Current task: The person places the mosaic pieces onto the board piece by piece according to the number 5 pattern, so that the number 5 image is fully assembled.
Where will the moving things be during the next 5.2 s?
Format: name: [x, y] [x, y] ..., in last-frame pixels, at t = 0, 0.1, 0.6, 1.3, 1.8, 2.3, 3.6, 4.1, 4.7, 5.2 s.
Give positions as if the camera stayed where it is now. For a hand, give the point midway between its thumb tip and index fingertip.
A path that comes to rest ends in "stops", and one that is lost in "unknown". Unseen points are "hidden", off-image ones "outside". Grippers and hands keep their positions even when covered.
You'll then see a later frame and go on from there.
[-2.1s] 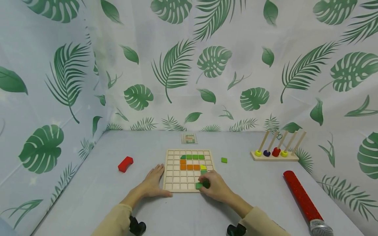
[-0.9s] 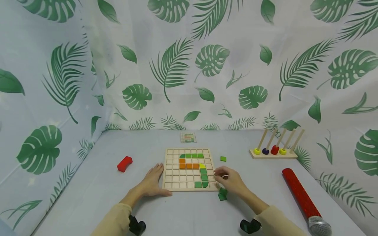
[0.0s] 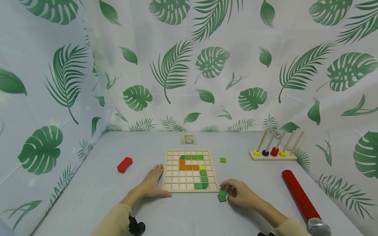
dark green square mosaic tile: [223, 193] [223, 194] [224, 196] [230, 183] [220, 178] [206, 179] [189, 185] stops
right hand: [230, 191] [230, 192] [230, 193] [237, 182] [227, 177] [214, 177] [196, 183] [197, 184] [199, 181] [214, 176]

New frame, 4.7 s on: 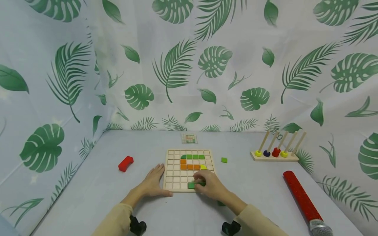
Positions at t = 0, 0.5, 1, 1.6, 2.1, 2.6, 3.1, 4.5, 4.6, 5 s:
dark green rounded-corner mosaic tile: [221, 203] [221, 203] [221, 203] [221, 201] [221, 200] [218, 201] [222, 200] [215, 184] [212, 183] [200, 179]
right hand: [200, 181] [215, 176] [225, 183] [223, 200] [222, 202] [221, 202] [222, 202] [219, 183] [217, 181] [204, 178]

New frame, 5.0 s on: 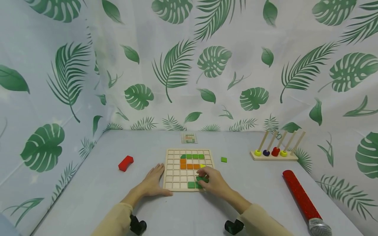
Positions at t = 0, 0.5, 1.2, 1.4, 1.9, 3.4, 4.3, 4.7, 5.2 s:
dark green rounded-corner mosaic tile: [200, 178] [188, 178] [184, 184] stops
right hand: [204, 177] [192, 177] [188, 182] [188, 182] [189, 179] [231, 161] [227, 162] [231, 161] [226, 159]

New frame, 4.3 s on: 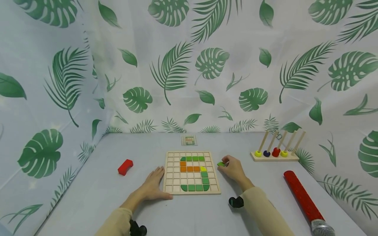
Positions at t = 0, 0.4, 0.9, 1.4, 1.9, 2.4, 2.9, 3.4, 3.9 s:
light green square mosaic tile: [221, 165] [225, 164] [219, 162] [201, 166] [185, 176] [184, 180] stops
right hand: [227, 164] [232, 163] [226, 160] [207, 164] [191, 174] [189, 178] [189, 178] [195, 171] [216, 168]

